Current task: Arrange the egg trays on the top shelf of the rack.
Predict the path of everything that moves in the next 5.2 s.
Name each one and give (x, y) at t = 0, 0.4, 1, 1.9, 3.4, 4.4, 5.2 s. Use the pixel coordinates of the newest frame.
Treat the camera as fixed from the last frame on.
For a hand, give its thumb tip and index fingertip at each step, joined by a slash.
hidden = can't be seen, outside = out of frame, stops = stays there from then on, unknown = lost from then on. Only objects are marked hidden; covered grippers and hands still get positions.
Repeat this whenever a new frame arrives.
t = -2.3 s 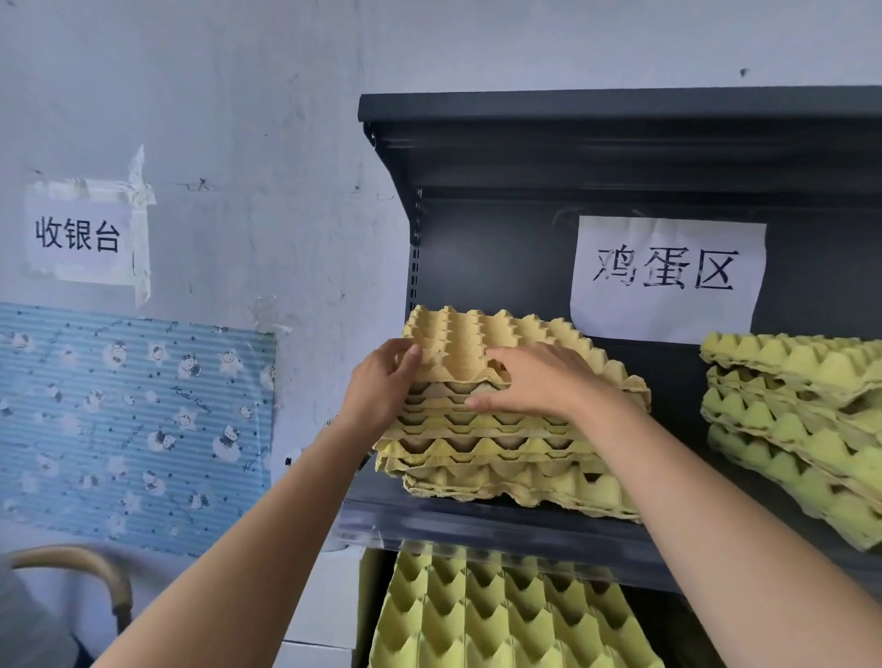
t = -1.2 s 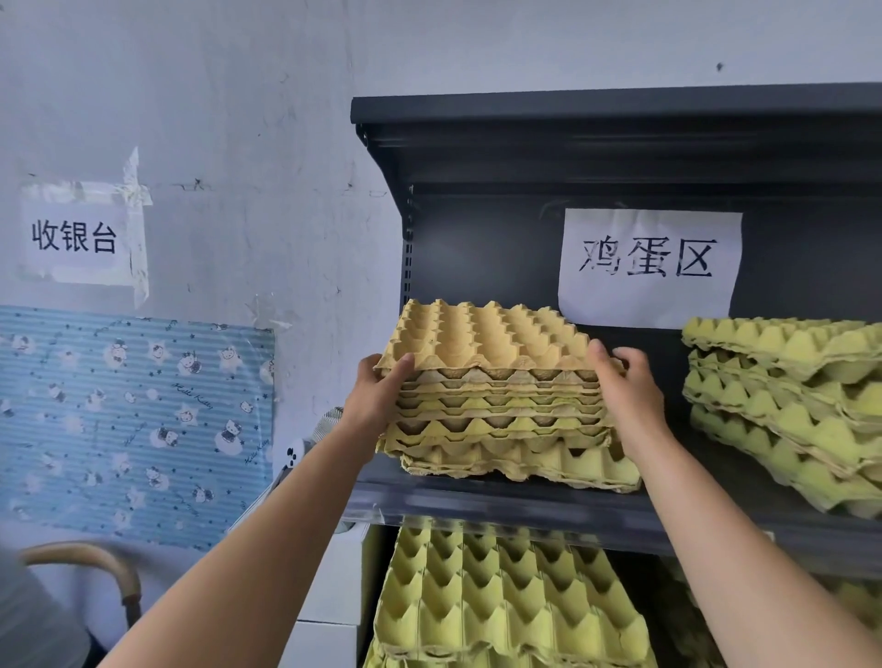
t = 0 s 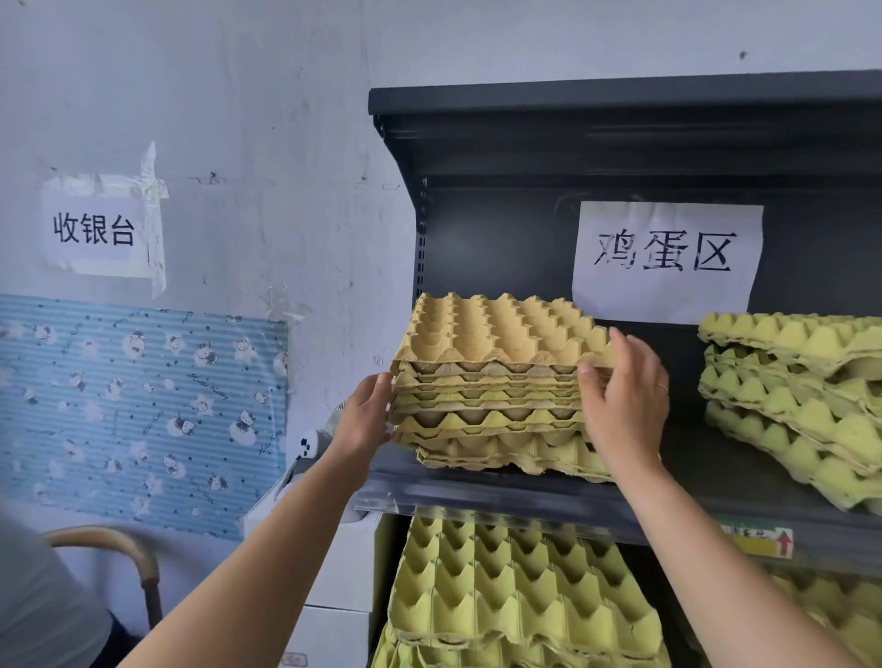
stack of tan and yellow egg trays: (499, 361) (502, 362) (519, 340) (517, 350) (522, 337) (499, 365) (473, 361)
left hand: (384, 371)/(402, 379) (419, 390)/(398, 383) (439, 375)/(427, 357) (494, 441)/(500, 431) (394, 335)/(412, 354) (466, 388)/(453, 391) (417, 352)/(423, 293)
right hand: (583, 362)/(612, 331) (545, 459)/(547, 344) (561, 422)/(589, 357) (550, 424)/(577, 366) (577, 412)/(612, 342) (602, 357)/(606, 325) (428, 375)/(454, 299)

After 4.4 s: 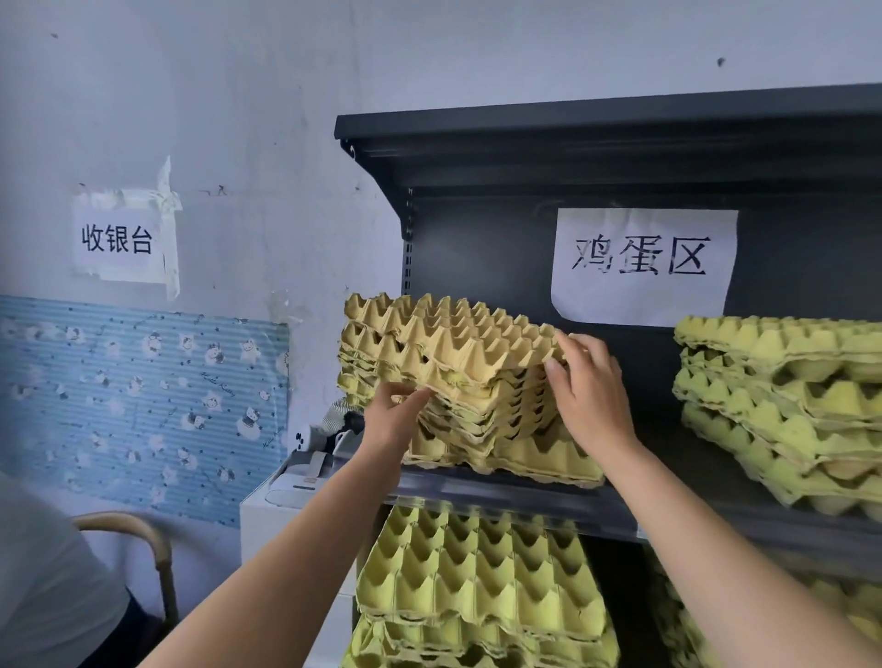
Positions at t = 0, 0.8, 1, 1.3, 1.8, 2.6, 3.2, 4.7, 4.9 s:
stack of tan and yellow egg trays: (455, 365) (461, 367) (463, 372) (458, 362) (453, 365) (486, 351) (493, 373) stops
left hand: (424, 386)/(414, 389) (387, 353)/(394, 298) (385, 377)/(389, 305) (375, 393)/(377, 330) (358, 333)/(339, 314) (378, 347)/(368, 344) (407, 371)/(399, 368) (456, 389)/(449, 318) (460, 393)/(448, 327)
right hand: (548, 358)/(557, 328) (392, 374)/(417, 304) (390, 372)/(413, 309) (386, 375)/(406, 315) (417, 422)/(396, 328) (506, 417)/(502, 327) (520, 440)/(528, 358) (520, 347)/(522, 345) (531, 342)/(542, 355)

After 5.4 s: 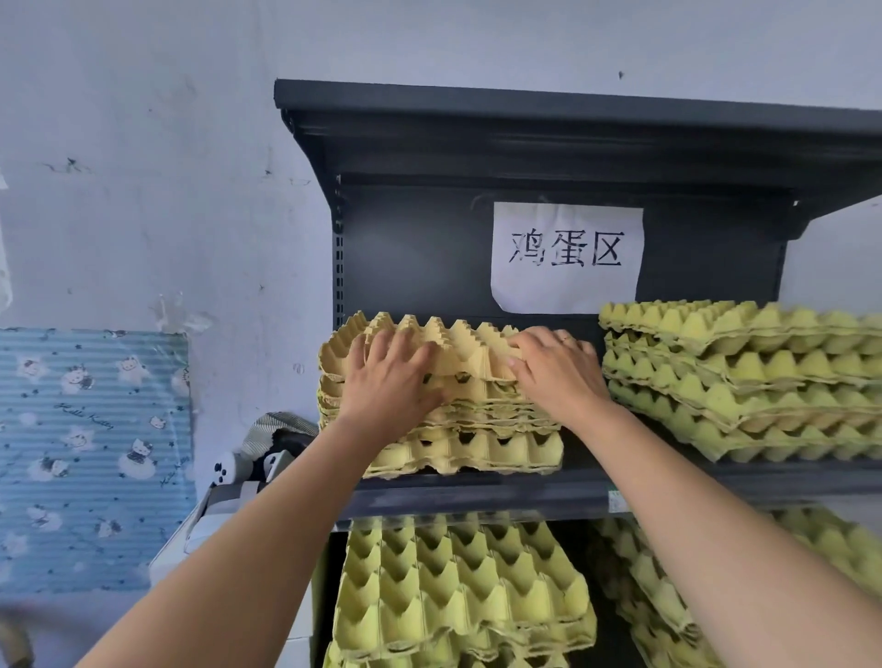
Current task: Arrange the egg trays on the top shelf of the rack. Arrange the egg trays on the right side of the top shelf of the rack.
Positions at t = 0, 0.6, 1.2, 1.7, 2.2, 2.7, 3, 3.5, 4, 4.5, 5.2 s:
bunch of yellow egg trays: (730, 324) (808, 329) (780, 322) (781, 321) (806, 304) (799, 334) (831, 334) (797, 327) (784, 317) (776, 346) (797, 324)
left hand: (454, 383)/(434, 331) (687, 381)/(677, 345) (794, 337)/(788, 300) (792, 283)/(772, 280) (758, 332)/(791, 282) (821, 350)/(833, 302) (817, 360)/(832, 292) (736, 348)/(732, 296) (783, 338)/(773, 292) (801, 376)/(769, 325) (805, 363)/(809, 294)
right hand: (509, 354)/(510, 343) (718, 350)/(709, 328) (836, 347)/(821, 294) (811, 333)/(800, 313) (881, 335)/(873, 305) outside outside (829, 346)/(841, 328) (854, 340)/(832, 300) (842, 381)/(821, 332) (867, 367)/(859, 307)

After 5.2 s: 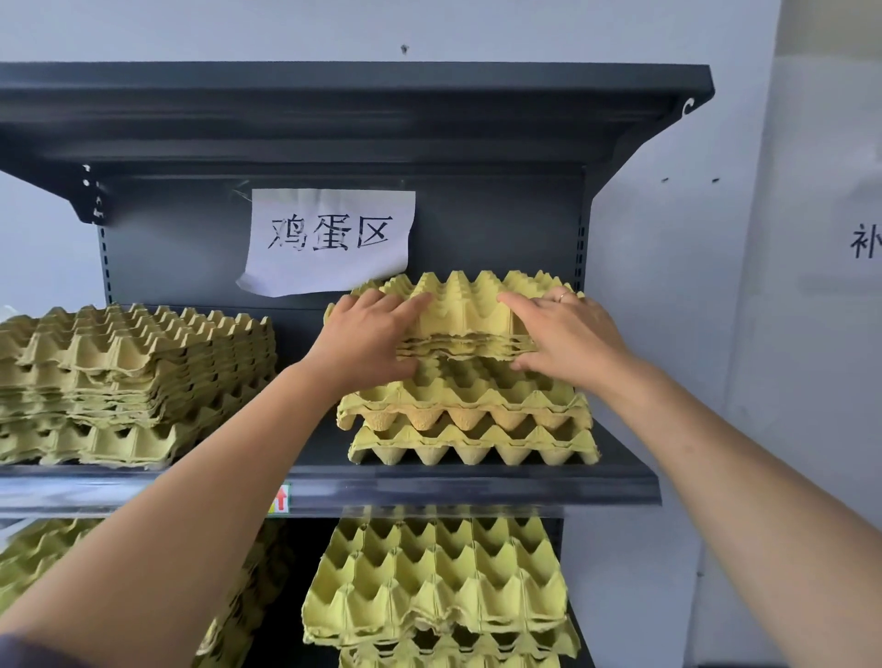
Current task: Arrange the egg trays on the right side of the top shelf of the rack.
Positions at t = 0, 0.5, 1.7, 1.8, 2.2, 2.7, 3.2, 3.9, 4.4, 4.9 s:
bunch of yellow egg trays: (462, 311) (454, 341) (443, 337) (445, 335) (446, 341) (452, 329) (469, 308) (456, 341) (439, 338) (466, 306)
left hand: (423, 354)/(431, 276) (420, 373)/(430, 300) (404, 350)/(400, 295) (373, 336)/(369, 290) (321, 380)/(334, 321) (373, 351)/(376, 281) (415, 337)/(435, 298) (468, 361)/(468, 313) (374, 365)/(386, 311) (402, 332)/(415, 286)
right hand: (502, 360)/(501, 291) (500, 391)/(496, 313) (457, 371)/(458, 301) (430, 369)/(432, 294) (377, 383)/(377, 306) (441, 372)/(423, 287) (549, 366)/(532, 301) (585, 339)/(542, 315) (476, 369)/(487, 349) (519, 325)/(536, 310)

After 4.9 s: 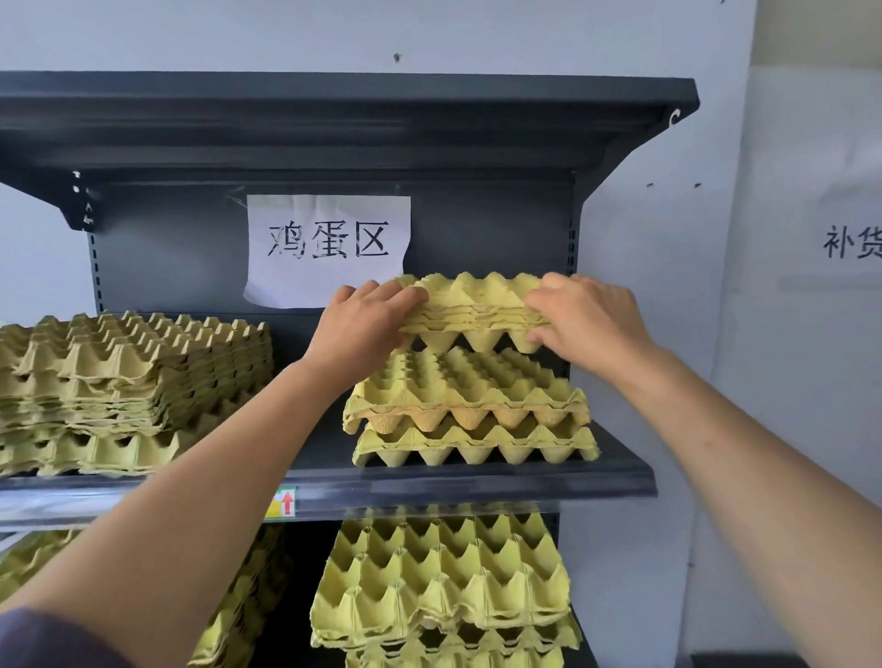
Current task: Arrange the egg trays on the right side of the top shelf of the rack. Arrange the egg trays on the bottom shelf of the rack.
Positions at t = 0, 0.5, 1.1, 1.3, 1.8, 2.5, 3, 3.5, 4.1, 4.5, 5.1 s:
bunch of yellow egg trays: (469, 309) (463, 340) (460, 359) (459, 362) (472, 362) (465, 370) (472, 378) (477, 381) (473, 389) stops
thin bunch of yellow egg trays: (441, 576) (441, 576) (441, 576) (441, 576) (441, 576) (441, 576) (441, 576) (441, 576) (441, 576) (441, 565) (449, 551)
left hand: (407, 335)/(419, 290) (398, 364)/(414, 319) (432, 405)/(421, 346) (420, 406)/(417, 348) (433, 405)/(428, 350) (437, 422)/(429, 358) (446, 362)/(425, 369) (465, 399)/(446, 377) (464, 496)/(464, 472) (410, 626)/(423, 552) (383, 611)/(403, 545)
right hand: (521, 327)/(536, 311) (503, 363)/(511, 346) (493, 400)/(498, 355) (499, 411)/(505, 359) (513, 411)/(520, 363) (497, 401)/(507, 372) (506, 370)/(519, 360) (509, 375)/(520, 394) (504, 479)/(507, 480) (478, 619)/(465, 550) (489, 599)/(479, 540)

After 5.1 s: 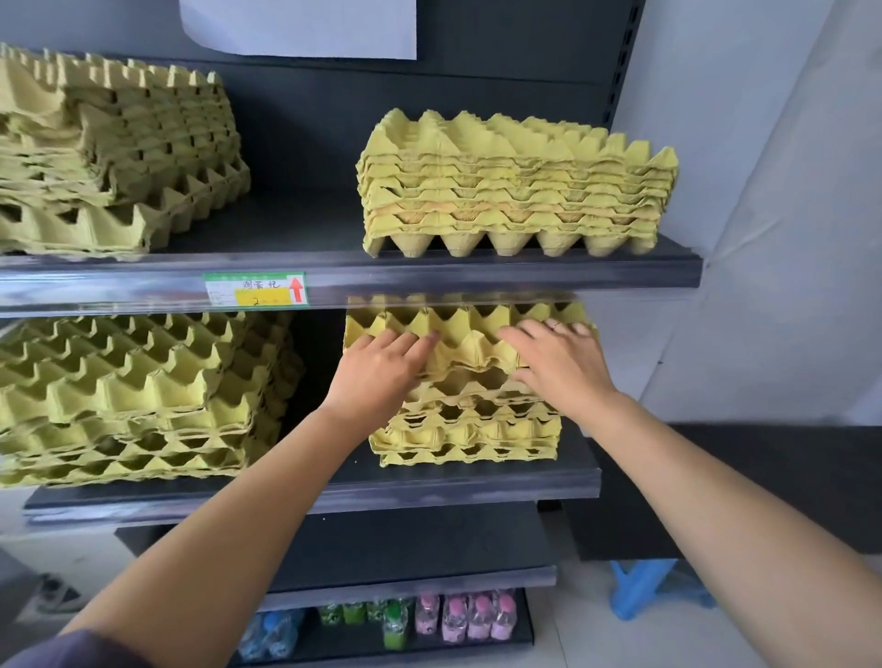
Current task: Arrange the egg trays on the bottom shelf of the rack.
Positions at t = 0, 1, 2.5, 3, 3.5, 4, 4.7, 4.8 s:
thin bunch of yellow egg trays: (466, 342) (461, 361) (476, 348) (433, 352) (454, 351) (453, 336) (440, 340) (445, 340)
left hand: (406, 390)/(424, 334) (426, 413)/(439, 350) (472, 396)/(454, 384) (458, 379)/(427, 388) (381, 363)/(375, 362) (418, 385)/(440, 354) (385, 385)/(412, 371) (389, 385)/(412, 373)
right hand: (510, 379)/(502, 330) (512, 395)/(507, 339) (569, 341)/(583, 323) (475, 394)/(510, 369) (505, 355)/(510, 374) (477, 352)/(486, 351) (497, 384)/(488, 347) (504, 384)/(496, 358)

